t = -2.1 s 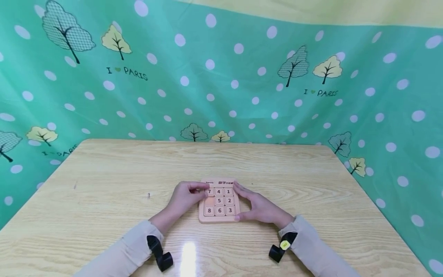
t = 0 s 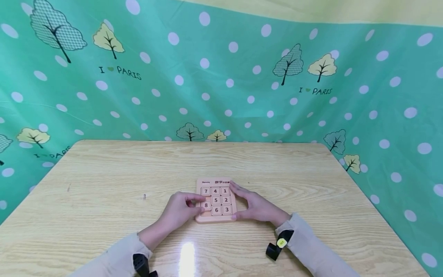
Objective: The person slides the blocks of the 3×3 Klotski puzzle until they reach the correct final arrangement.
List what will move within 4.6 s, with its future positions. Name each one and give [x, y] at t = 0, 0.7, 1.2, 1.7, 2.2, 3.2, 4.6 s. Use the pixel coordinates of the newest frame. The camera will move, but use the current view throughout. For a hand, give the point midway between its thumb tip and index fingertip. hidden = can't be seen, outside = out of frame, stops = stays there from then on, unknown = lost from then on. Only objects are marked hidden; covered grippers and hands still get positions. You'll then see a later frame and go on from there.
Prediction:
wooden tile number 6: [217, 210] [217, 210] [217, 210] [217, 210] [217, 210] [216, 210] [206, 210]
left hand: [201, 207] [202, 202] [206, 205] [216, 212] [219, 212] [219, 212] [209, 212]

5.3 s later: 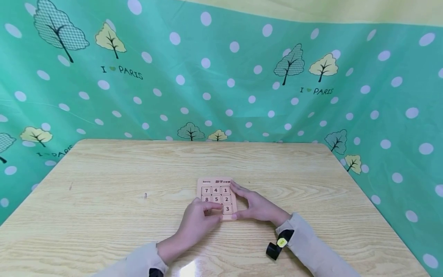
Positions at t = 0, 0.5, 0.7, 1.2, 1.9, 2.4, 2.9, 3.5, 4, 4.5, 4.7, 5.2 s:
wooden tile number 3: [228, 209] [228, 209] [228, 209] [228, 209] [227, 209] [225, 209] [216, 209] stops
left hand: [219, 214] [228, 211] [230, 210] [231, 210] [231, 210] [228, 210] [221, 211] [218, 205] [220, 199] [220, 199] [220, 200] [220, 205]

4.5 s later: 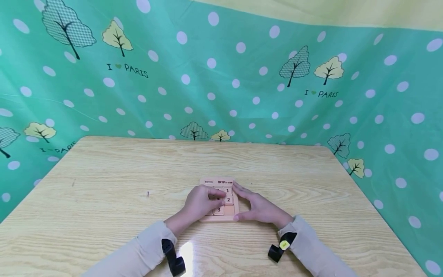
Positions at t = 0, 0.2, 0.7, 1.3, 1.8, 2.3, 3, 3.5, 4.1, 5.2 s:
wooden tile number 2: [228, 200] [229, 200] [229, 205] [230, 210] stops
wooden tile number 1: [228, 190] [228, 190] [228, 190] [228, 190] [228, 190] [228, 190] [228, 193] [229, 199] stops
left hand: [223, 199] [223, 200] [223, 205] [222, 209] [222, 198] [222, 191] [223, 192] [223, 197] [217, 191] [213, 189]

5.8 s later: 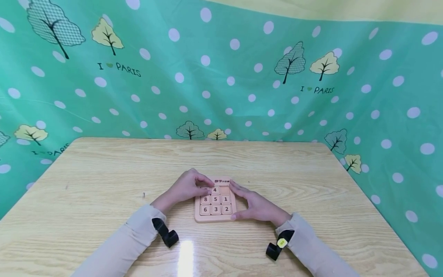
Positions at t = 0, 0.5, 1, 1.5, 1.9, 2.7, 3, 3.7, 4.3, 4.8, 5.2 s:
wooden tile number 4: [215, 190] [216, 190] [221, 190] stops
wooden tile number 7: hidden [205, 190] [205, 190] [205, 190] [205, 190] [205, 190] [205, 191] [208, 190] [215, 190] stops
left hand: [210, 191] [210, 191] [215, 191] [216, 191] [210, 191] [199, 191] [199, 191] [202, 192] [208, 191] [206, 193] [201, 200]

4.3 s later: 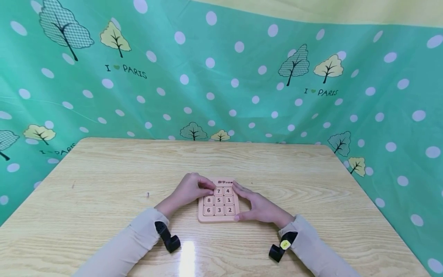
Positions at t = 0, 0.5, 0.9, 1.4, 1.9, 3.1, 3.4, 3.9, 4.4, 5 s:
wooden tile number 8: [209, 200] [209, 200] [209, 200] [209, 200] [209, 200] [209, 190] stops
left hand: [211, 192] [210, 194] [205, 201] [203, 202] [202, 201] [205, 192] [204, 194] [204, 209] [205, 212] [206, 206]

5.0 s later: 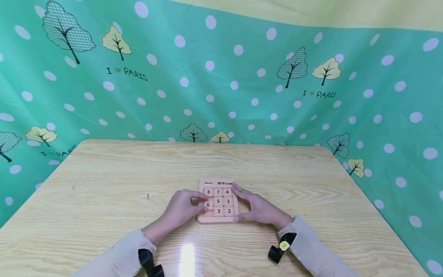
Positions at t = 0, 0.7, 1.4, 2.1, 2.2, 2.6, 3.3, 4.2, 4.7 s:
wooden tile number 3: [219, 211] [219, 211] [219, 211] [219, 211] [219, 211] [219, 211] [216, 211] [208, 211] hidden
left hand: [205, 207] [207, 204] [213, 213] [217, 212] [219, 212] [222, 212] [219, 213] [211, 213] [224, 213]

